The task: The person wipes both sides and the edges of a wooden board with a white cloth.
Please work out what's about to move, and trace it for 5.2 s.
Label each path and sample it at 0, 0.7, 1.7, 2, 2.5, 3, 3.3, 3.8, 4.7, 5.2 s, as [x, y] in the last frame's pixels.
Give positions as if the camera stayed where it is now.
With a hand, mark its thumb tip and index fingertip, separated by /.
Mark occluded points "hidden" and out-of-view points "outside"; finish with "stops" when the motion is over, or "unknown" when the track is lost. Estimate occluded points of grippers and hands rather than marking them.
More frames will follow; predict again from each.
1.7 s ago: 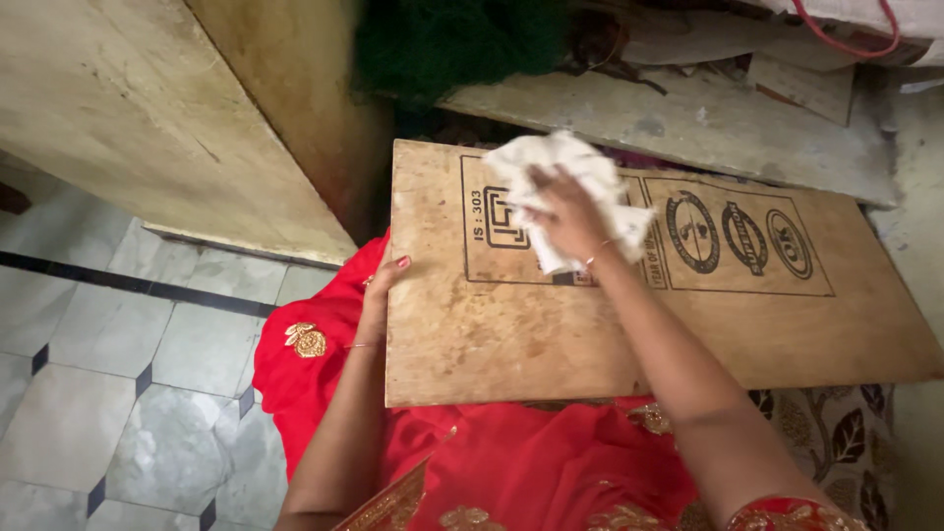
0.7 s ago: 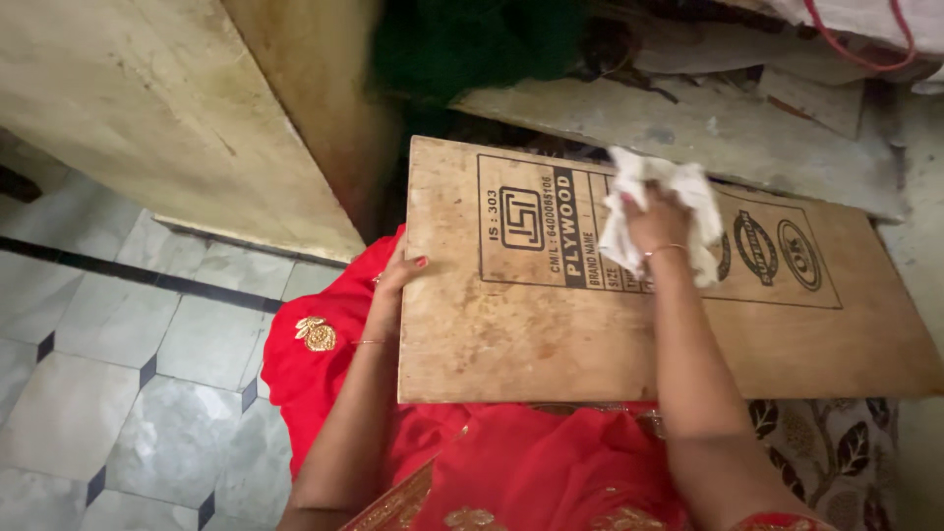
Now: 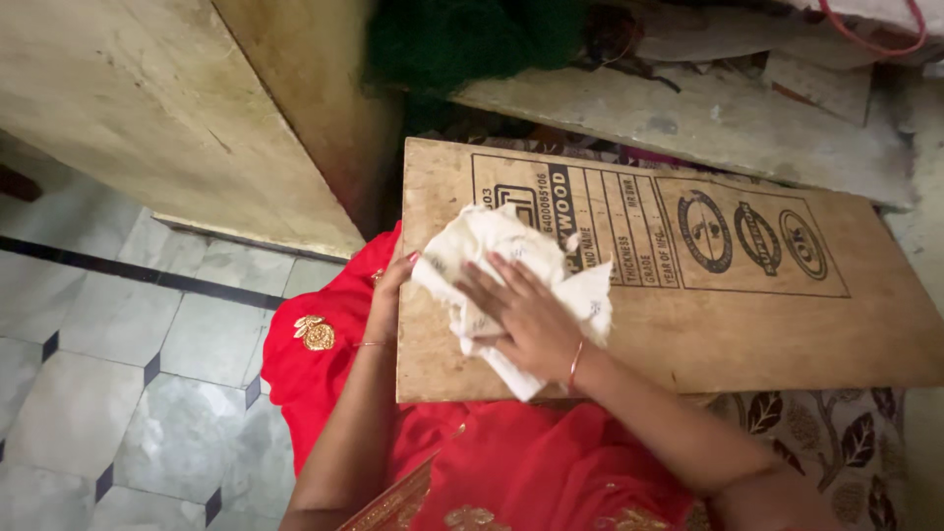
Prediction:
white cloth: [504, 292] [750, 302] [846, 303] [662, 275] [584, 219] [473, 169] [424, 170] [524, 181] [671, 173] [796, 213]
left hand: [416, 254]/[439, 242] [423, 256]/[427, 215] [400, 256]/[424, 254] [400, 262]/[424, 261] [389, 272]/[413, 266] [390, 278]/[412, 276] [396, 284]/[418, 279] [403, 281]/[420, 252] [405, 270]/[415, 239] [406, 267]/[417, 234]
right hand: [470, 338]/[456, 272] [709, 289]/[741, 269] [797, 275]/[836, 267] [626, 299]/[644, 244] [545, 234]/[549, 191] [435, 187]/[434, 138] [388, 175]/[382, 138] [498, 178]/[508, 158] [667, 153]/[682, 166] [745, 176]/[743, 194]

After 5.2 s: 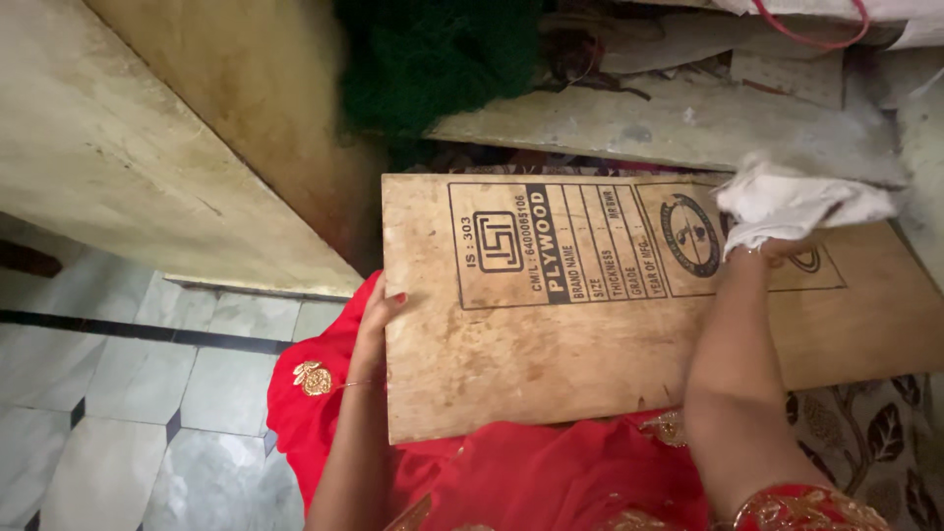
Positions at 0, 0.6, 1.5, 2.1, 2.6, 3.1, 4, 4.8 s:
white cloth: [789, 204] [559, 238] [745, 235] [604, 217] [467, 307] [446, 339] [677, 212] [500, 333]
right hand: [732, 173]/[733, 190] [517, 262]/[508, 215] [706, 198]/[736, 192] [556, 216]/[564, 180] [450, 373]/[411, 321] [450, 403]/[404, 356] [643, 191]/[668, 173] [491, 384]/[463, 335]

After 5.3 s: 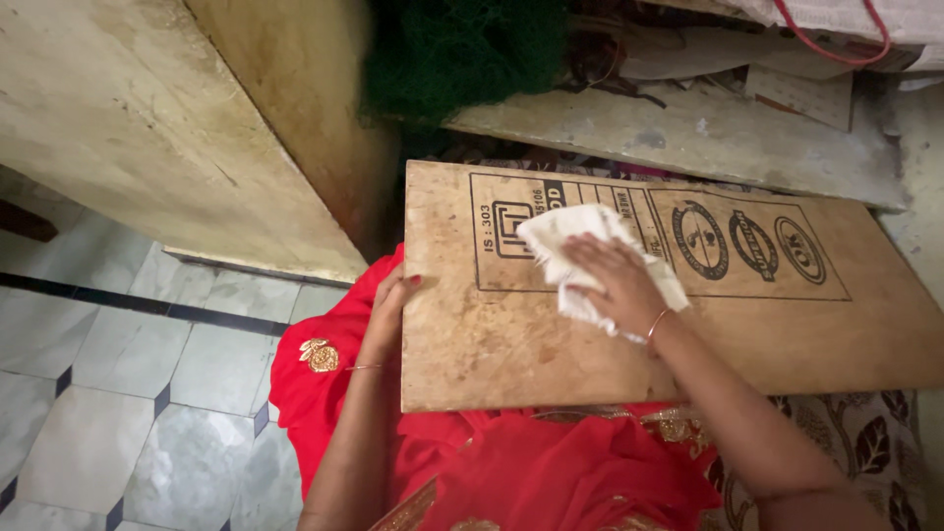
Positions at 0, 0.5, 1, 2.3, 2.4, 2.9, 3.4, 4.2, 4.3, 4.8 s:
white cloth: [594, 265] [725, 238] [699, 266] [814, 310] [843, 317] [901, 321] [832, 270] [599, 207] [578, 211] [490, 250]
right hand: [566, 289]/[560, 249] [692, 224]/[708, 205] [657, 265]/[671, 235] [782, 285]/[795, 286] [815, 289]/[828, 293] [884, 311]/[899, 324] [795, 235]/[814, 237] [558, 215]/[568, 179] [538, 225]/[544, 187] [476, 298]/[461, 244]

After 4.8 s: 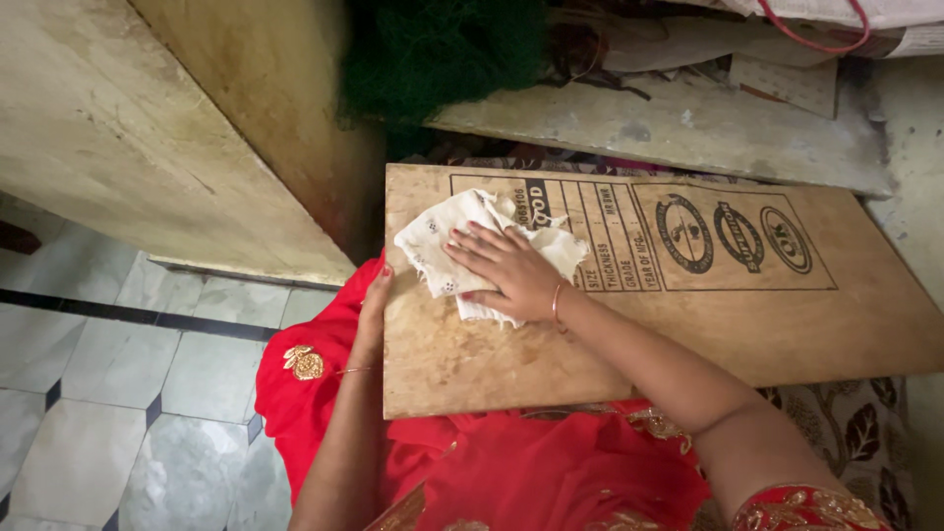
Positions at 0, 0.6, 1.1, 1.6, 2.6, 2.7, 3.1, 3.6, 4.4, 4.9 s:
white cloth: [475, 251] [549, 209] [588, 202] [496, 252] [628, 230] [652, 228] [697, 238] [594, 290] [672, 296] [714, 235]
right hand: [462, 299]/[446, 245] [516, 224]/[519, 189] [547, 208]/[560, 174] [477, 292]/[464, 245] [589, 237]/[606, 212] [614, 229]/[636, 208] [665, 229]/[689, 206] [563, 312]/[566, 260] [645, 308]/[649, 270] [684, 234]/[696, 214]

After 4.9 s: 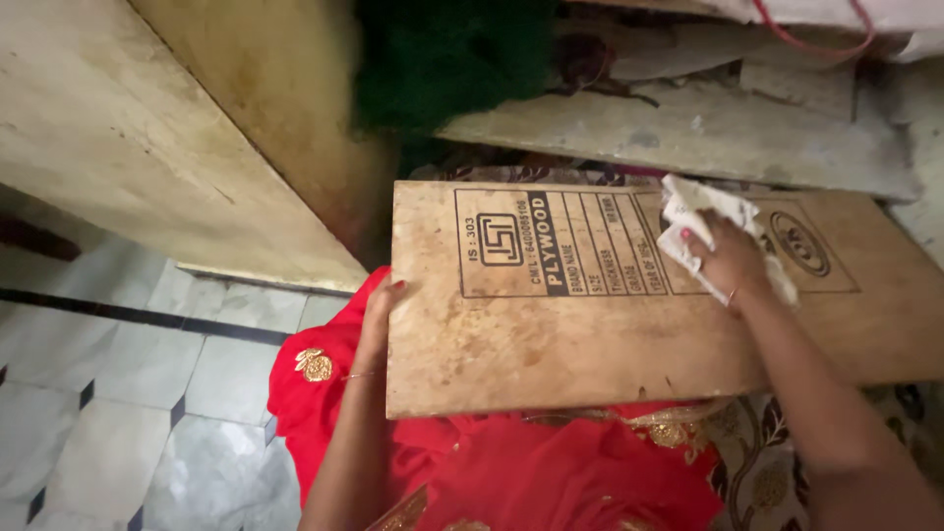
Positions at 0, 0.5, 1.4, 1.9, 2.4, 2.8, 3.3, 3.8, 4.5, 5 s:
white cloth: [718, 236] [813, 238] [883, 317] [784, 276] [602, 274] [502, 350] [427, 372] [536, 373] [713, 354] [720, 358]
right hand: [687, 236]/[700, 215] [780, 219]/[802, 217] [841, 294]/[871, 293] [741, 264]/[766, 242] [571, 293]/[573, 251] [485, 385]/[466, 333] [432, 444]/[403, 369] [567, 400]/[523, 366] [744, 392]/[709, 354] [702, 389]/[730, 348]

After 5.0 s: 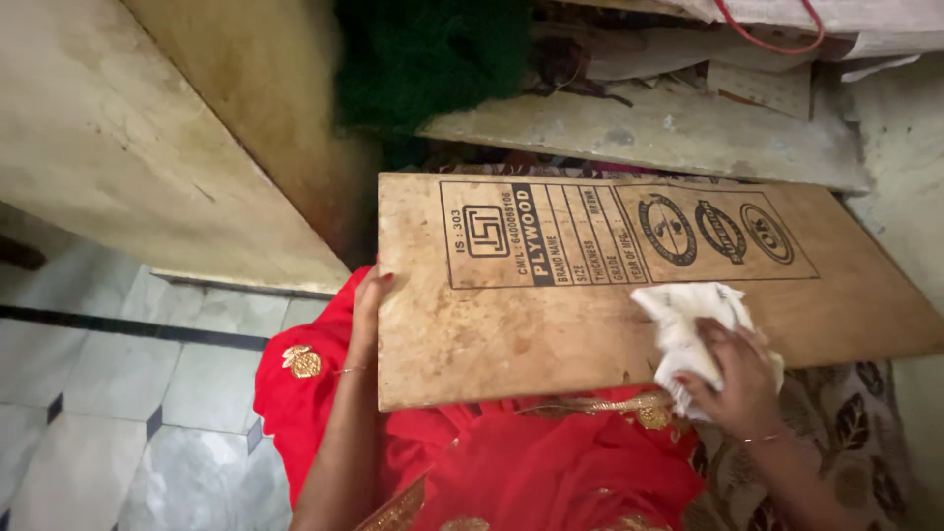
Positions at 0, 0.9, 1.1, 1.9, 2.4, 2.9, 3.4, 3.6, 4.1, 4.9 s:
white cloth: [701, 339] [839, 318] [847, 308] [719, 216] [590, 196] [449, 201] [397, 216] [402, 219] [409, 300] [523, 278]
left hand: [387, 279]/[403, 262] [389, 284]/[406, 266] [389, 282]/[407, 263] [392, 286]/[399, 251] [392, 284]/[404, 253] [389, 285]/[401, 254] [387, 284]/[398, 256] [383, 282]/[399, 261] [338, 282]/[390, 262] [368, 276]/[411, 265]
right hand: [685, 370]/[709, 330] [834, 309]/[849, 301] [849, 297]/[863, 288] [705, 203]/[719, 198] [563, 170]/[577, 180] [416, 190]/[426, 177] [363, 228]/[364, 215] [358, 226]/[368, 218] [386, 314]/[371, 298] [494, 301]/[485, 264]

